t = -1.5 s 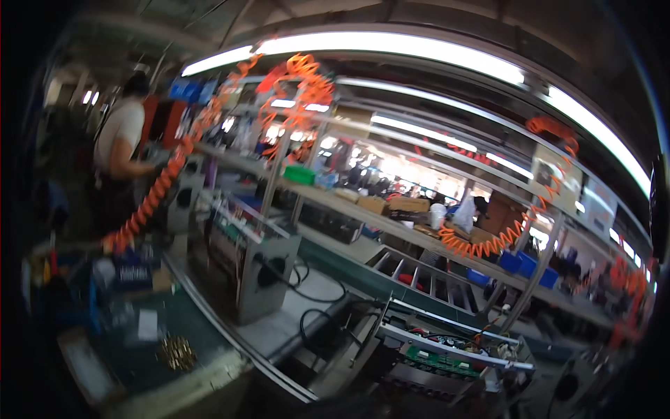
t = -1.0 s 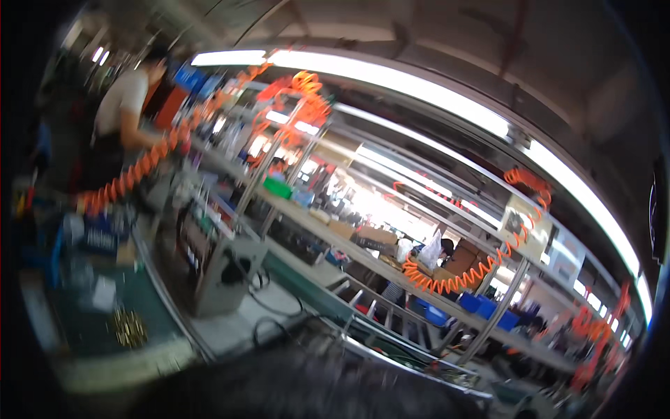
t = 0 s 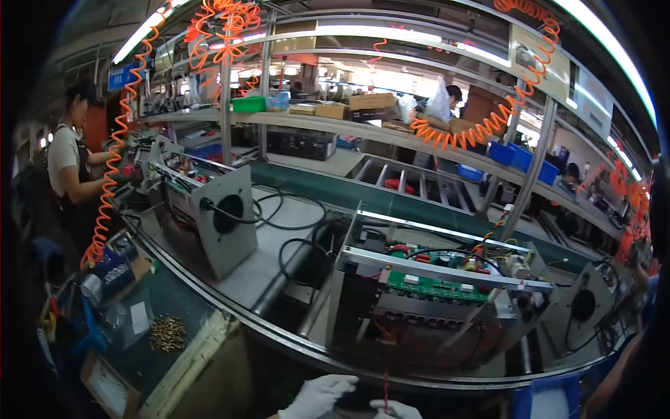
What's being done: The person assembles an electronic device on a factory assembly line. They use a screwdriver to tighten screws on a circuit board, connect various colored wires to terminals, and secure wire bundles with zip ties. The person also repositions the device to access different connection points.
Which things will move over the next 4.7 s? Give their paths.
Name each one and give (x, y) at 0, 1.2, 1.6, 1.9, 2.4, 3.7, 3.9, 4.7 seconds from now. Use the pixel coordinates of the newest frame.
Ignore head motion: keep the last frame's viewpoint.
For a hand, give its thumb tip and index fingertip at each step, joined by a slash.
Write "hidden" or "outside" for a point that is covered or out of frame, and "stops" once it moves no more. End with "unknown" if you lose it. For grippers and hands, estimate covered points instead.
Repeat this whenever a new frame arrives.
twisted red and black wire: (386, 393) (371, 387) (384, 384) (337, 318) (382, 315) (371, 290) (406, 243) (398, 273)
left hand: (350, 385)/(356, 378) (376, 408)/(383, 382) (389, 398)/(391, 384) (342, 331)/(340, 331) (370, 328)/(371, 326) (372, 294)/(372, 294) (367, 283)/(368, 274) (373, 374)/(382, 369)
right hand: (378, 416)/(372, 405) (424, 394)/(421, 385) (410, 394)/(406, 384) (499, 307)/(503, 285) (420, 255)/(410, 240) (434, 255)/(423, 257) (473, 210)/(464, 209) (439, 394)/(448, 377)

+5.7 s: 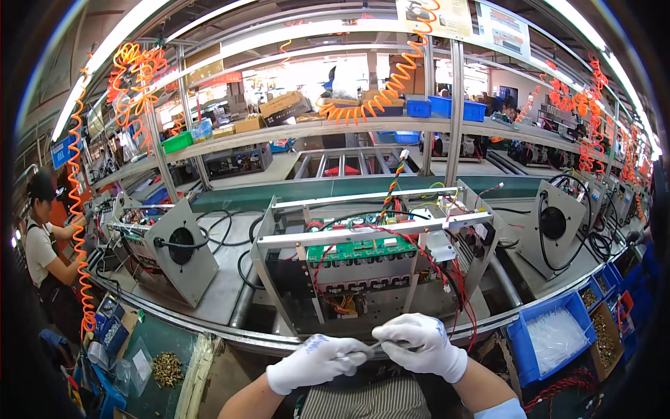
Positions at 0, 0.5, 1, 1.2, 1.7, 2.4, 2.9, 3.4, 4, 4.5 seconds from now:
twisted red and black wire: (330, 249) (353, 229) (317, 272) (316, 272) (312, 264) stops
white zip tie: (375, 345) (358, 213) (339, 191) (336, 192) (337, 195) (363, 254) (362, 241) (353, 244) (353, 242) (357, 232)
small bunch of white zip ties: hidden hidden (350, 207) (351, 204) (345, 197) (363, 305) hidden hidden hidden hidden
left hand: (357, 353)/(364, 349) (354, 222)/(354, 224) (345, 217)/(336, 223) (345, 215)/(335, 218) (337, 212)/(332, 214) (366, 269)/(373, 270) (371, 256)/(369, 250) (355, 256)/(355, 253) (365, 252)/(369, 249) (358, 241)/(363, 248)
right hand: (390, 339)/(386, 326) (440, 201)/(430, 197) (368, 208)/(360, 203) (365, 208)/(360, 207) (372, 244)/(371, 224) (378, 241)/(360, 220) (373, 238)/(360, 224) stops

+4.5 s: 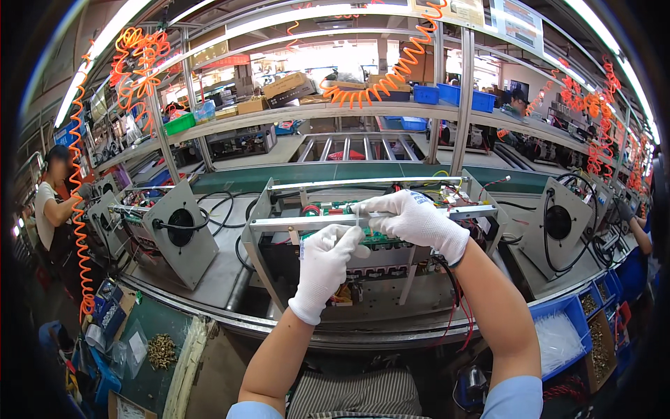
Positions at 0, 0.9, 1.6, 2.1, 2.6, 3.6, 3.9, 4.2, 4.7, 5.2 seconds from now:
white zip tie: (357, 218) (371, 214) (363, 244) stops
white zip tie: hidden hidden hidden (347, 340) (351, 293) (313, 292) (316, 293) (313, 296) (306, 297) (317, 306)
left hand: (357, 228)/(363, 235) (358, 210)/(358, 209) (364, 374)/(373, 363) (351, 347)/(354, 340) (321, 296)/(318, 297) (303, 299)/(305, 292) (312, 301)/(315, 291) (311, 302)/(312, 298) (307, 295)/(301, 291) (312, 308)/(319, 291)
right hand: (372, 225)/(360, 211) (372, 225)/(363, 216) (362, 374)/(358, 366) (365, 345)/(355, 341) (386, 307)/(378, 300) (327, 302)/(327, 294) (327, 301)/(323, 291) (325, 299)/(324, 294) (313, 316)/(312, 309) (341, 316)/(341, 304)

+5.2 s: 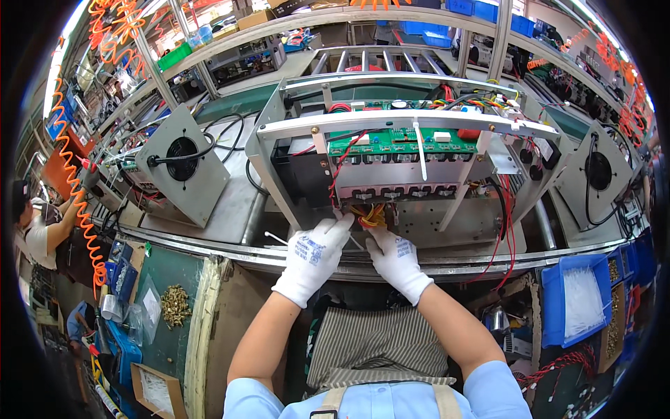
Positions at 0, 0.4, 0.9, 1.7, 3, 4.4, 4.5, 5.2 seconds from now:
white zip tie: hidden hidden hidden hidden hidden (399, 282) (402, 286) (337, 223)
small bunch of white zip ties: (276, 239) (285, 247) hidden hidden hidden hidden hidden (331, 290)
left hand: (340, 237)/(349, 216) (336, 236)/(348, 217) (335, 232)/(343, 212) (362, 249)/(360, 234) (362, 263)/(363, 249) (364, 296)/(367, 285) (380, 297)/(381, 278) (347, 226)/(347, 237)
right hand: (372, 244)/(371, 229) (400, 239)/(396, 231) (401, 238)/(396, 227) (393, 246)/(390, 234) (368, 289)/(372, 260) (433, 276)/(427, 276) (426, 281)/(421, 280) (361, 236)/(364, 214)

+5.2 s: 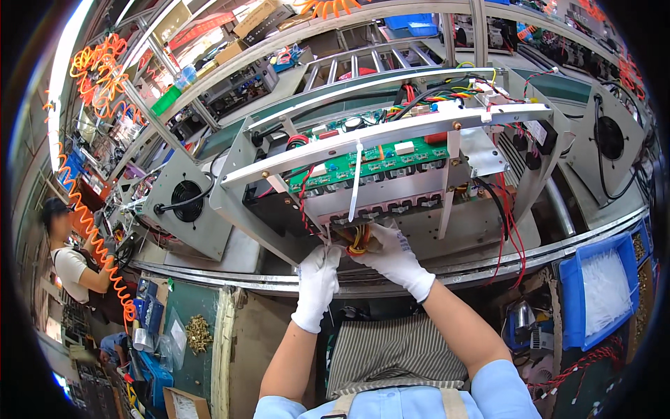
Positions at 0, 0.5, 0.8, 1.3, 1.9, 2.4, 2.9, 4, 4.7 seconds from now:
white zip tie: (329, 246) (343, 242) (348, 235) (353, 238) (358, 240) (371, 246) (371, 246) (367, 245) (373, 250)
small bunch of white zip ties: (329, 312) (357, 294) (354, 290) (348, 284) (342, 277) (342, 294) (341, 313) (346, 312) hidden
left hand: (338, 249)/(341, 259) (351, 239)/(361, 243) (343, 253)/(346, 243) (379, 287)/(390, 264) (352, 243)/(354, 235) (359, 261)/(355, 249) (364, 255)/(362, 249) (360, 247)/(351, 239) (365, 236)/(364, 254)
right hand: (353, 256)/(355, 233) (355, 243)/(359, 230) (363, 236)/(362, 231) (368, 235)/(366, 227) (375, 234)/(371, 218) (382, 250)/(386, 238) (383, 248)/(383, 238) (378, 255)/(376, 249) (377, 280)/(383, 250)

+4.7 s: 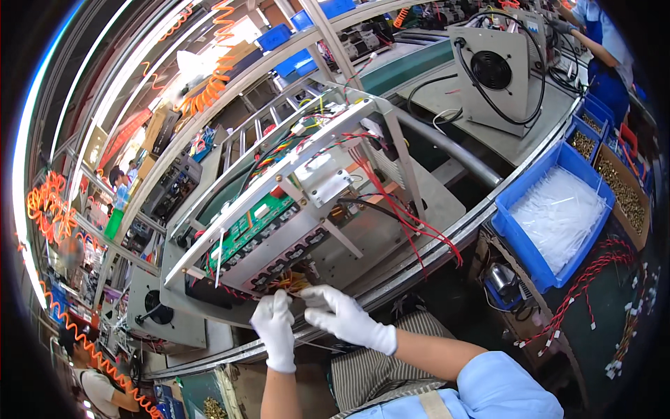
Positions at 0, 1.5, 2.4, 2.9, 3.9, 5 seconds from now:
grey metal electronic device chassis: (293, 215) (293, 215) (293, 215) (300, 213) (329, 268) (377, 279)
left hand: (280, 289)/(289, 303) (350, 298)/(365, 291) (329, 241)/(324, 218) (235, 187)/(220, 175) (347, 185)/(360, 162) (412, 200)/(408, 189)
right hand: (306, 320)/(304, 293) (351, 326)/(347, 319) (434, 224)/(424, 228) (474, 105)/(463, 115) (483, 230)/(477, 202) (520, 258)/(521, 271)

